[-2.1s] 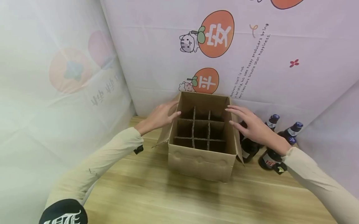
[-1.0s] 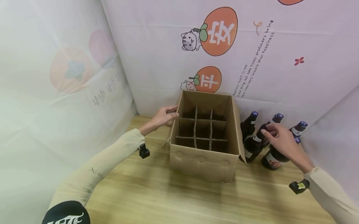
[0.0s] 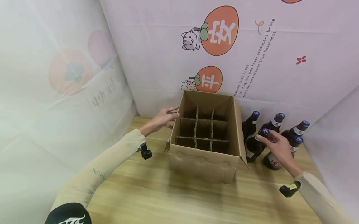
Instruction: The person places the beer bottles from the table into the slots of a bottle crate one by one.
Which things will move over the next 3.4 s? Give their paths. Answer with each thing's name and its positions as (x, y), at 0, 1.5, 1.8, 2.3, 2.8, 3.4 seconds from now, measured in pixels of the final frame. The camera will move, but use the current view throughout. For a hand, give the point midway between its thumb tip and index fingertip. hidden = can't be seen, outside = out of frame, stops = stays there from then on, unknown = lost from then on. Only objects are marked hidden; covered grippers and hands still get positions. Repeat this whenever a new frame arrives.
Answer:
brown beer bottle with blue cap: (255, 147) (259, 143) (259, 134) (263, 109) (251, 89) (231, 87)
right hand: (264, 135) (273, 125) (275, 115) (279, 88) (265, 63) (239, 61)

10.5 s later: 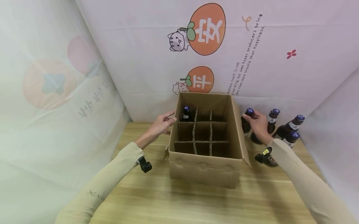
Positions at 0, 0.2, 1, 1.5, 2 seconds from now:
brown beer bottle with blue cap: (246, 123) (246, 122) (247, 116) (252, 101) (252, 81)
right hand: (249, 116) (249, 113) (256, 97) (264, 80) (269, 56)

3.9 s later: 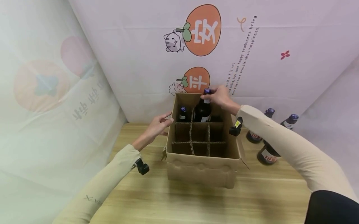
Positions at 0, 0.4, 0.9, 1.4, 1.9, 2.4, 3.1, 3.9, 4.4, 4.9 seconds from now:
right hand: (207, 96) (206, 113) (203, 111) (201, 106) (209, 99) (217, 96) (246, 94) (269, 102) (276, 106) (276, 113)

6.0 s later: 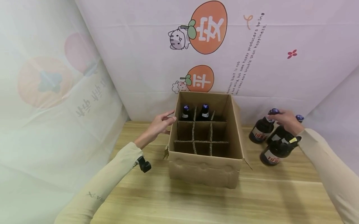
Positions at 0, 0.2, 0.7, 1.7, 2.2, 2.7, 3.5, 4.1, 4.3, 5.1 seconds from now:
brown beer bottle with blue cap: (263, 128) (261, 128) (257, 127) (260, 113) (264, 106) (265, 92) (246, 80) (217, 98) (208, 106) (190, 120)
right hand: (270, 116) (268, 116) (265, 113) (271, 96) (276, 85) (280, 67) (259, 53) (223, 72) (214, 81) (195, 98)

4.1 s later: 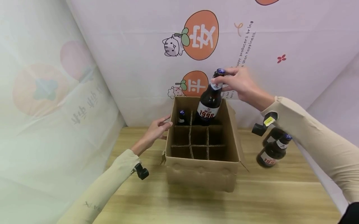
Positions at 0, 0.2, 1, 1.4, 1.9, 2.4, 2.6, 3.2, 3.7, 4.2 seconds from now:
brown beer bottle with blue cap: (210, 102) (202, 110) (184, 124) (181, 133) (180, 136) stops
right hand: (216, 77) (207, 86) (189, 103) (182, 124) (183, 135) (182, 133) (182, 133) (187, 131) (193, 120) (207, 110)

